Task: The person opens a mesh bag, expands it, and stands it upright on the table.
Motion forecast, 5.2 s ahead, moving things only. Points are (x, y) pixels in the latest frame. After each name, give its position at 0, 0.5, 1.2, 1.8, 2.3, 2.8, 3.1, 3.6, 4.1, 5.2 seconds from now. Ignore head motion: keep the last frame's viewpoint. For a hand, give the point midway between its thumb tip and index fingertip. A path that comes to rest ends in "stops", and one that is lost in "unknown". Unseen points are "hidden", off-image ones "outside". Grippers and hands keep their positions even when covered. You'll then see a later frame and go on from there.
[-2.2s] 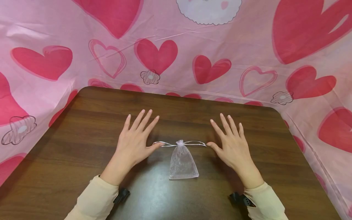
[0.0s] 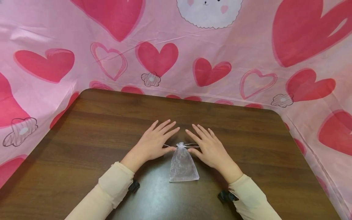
sheer pale pink drawstring mesh bag: (183, 165) (183, 165) (182, 165) (183, 168) (178, 169) (180, 168) (183, 161) (188, 157) (183, 158) (181, 154)
left hand: (177, 140) (178, 141) (179, 148) (180, 149) (180, 147) (183, 147) (183, 144) (184, 143) (183, 142) (180, 140)
right hand: (187, 141) (185, 143) (184, 148) (186, 150) (187, 149) (189, 147) (191, 142) (191, 142) (192, 141) (195, 140)

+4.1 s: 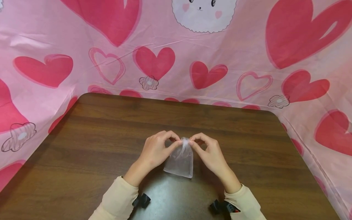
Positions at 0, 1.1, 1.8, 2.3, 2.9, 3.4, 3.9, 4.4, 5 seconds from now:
left hand: (180, 144) (178, 142) (175, 142) (173, 142) (172, 142) (172, 143) (170, 145) (170, 145) (170, 149)
right hand: (189, 143) (192, 142) (193, 141) (195, 142) (198, 143) (198, 144) (197, 145) (196, 147) (196, 148)

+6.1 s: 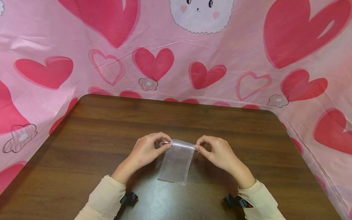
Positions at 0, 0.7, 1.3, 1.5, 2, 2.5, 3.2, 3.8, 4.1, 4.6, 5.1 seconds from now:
sheer pale pink drawstring mesh bag: (177, 162) (177, 162) (179, 161) (180, 159) (180, 158) (182, 159) (181, 159) (184, 153) (183, 149) (184, 145) (185, 142)

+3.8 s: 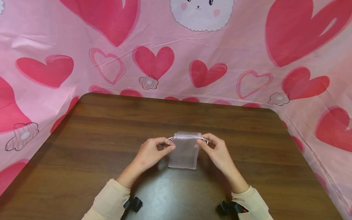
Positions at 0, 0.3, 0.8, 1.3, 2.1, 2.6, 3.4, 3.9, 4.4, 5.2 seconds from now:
sheer pale pink drawstring mesh bag: (185, 151) (183, 147) (185, 143) (185, 140) (183, 145) (188, 144) (185, 148) (183, 152) (183, 152) (185, 150)
left hand: (174, 149) (173, 145) (174, 144) (176, 146) (173, 142) (170, 142) (175, 145) (174, 146) (176, 146) (177, 146)
right hand: (198, 142) (195, 146) (195, 144) (196, 141) (193, 150) (198, 144) (197, 147) (202, 144) (196, 144) (193, 144)

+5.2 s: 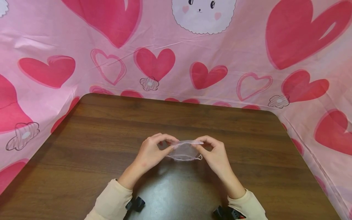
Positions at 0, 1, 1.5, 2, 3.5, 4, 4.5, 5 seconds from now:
sheer pale pink drawstring mesh bag: (185, 150) (184, 150) (181, 152) (182, 156) (176, 142) (181, 146) (183, 148) (182, 146)
right hand: (193, 145) (189, 145) (188, 147) (188, 147) (184, 148) (186, 147) stops

